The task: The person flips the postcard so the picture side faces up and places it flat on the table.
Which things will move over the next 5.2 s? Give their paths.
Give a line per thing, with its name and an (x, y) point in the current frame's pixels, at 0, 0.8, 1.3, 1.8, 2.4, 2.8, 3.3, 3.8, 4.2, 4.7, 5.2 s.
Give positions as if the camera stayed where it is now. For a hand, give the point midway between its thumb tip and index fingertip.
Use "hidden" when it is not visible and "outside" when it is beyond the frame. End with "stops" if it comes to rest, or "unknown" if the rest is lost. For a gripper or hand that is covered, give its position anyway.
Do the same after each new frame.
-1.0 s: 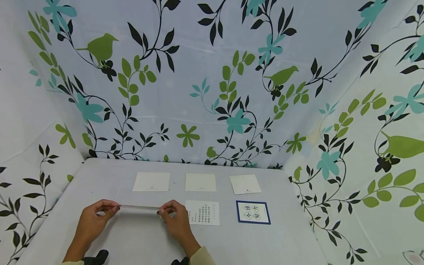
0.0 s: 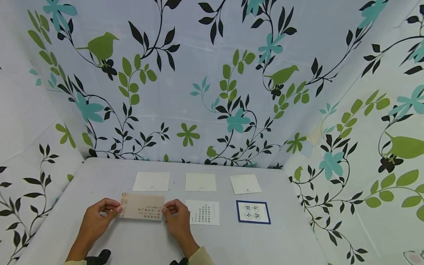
left hand: (120, 204) (119, 203) (120, 204) (119, 205) (119, 207) (119, 209) (118, 211) (116, 212) (117, 212) (119, 208) (124, 200)

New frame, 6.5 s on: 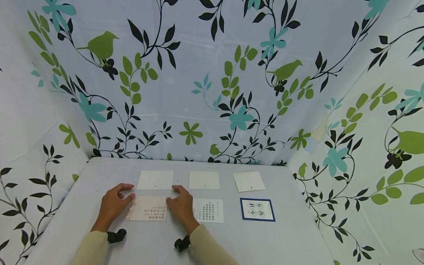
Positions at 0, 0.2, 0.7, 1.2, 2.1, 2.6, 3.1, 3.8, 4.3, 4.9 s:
left hand: (131, 190) (130, 189) (131, 187) (133, 183) (137, 181) stops
right hand: (167, 192) (166, 190) (165, 186) (165, 184) (163, 184) (166, 182) stops

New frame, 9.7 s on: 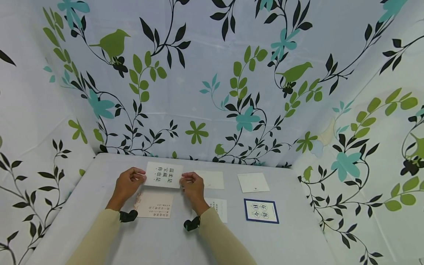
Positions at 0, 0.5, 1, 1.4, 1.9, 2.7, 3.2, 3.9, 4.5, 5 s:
right hand: (178, 178) (176, 178) (176, 179) (175, 180) (175, 181) (174, 183) (173, 184) (172, 185) (175, 183) (180, 182)

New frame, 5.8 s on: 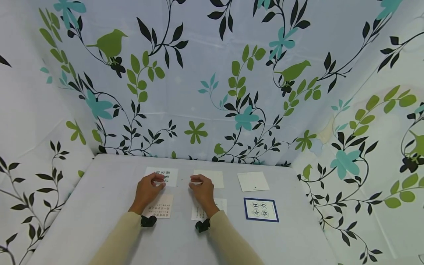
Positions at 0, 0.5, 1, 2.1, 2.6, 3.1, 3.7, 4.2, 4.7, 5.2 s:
left hand: (161, 180) (169, 180) (175, 181) (187, 181) (189, 181) stops
right hand: (187, 180) (193, 180) (198, 180) (210, 179) (215, 179) (218, 180) stops

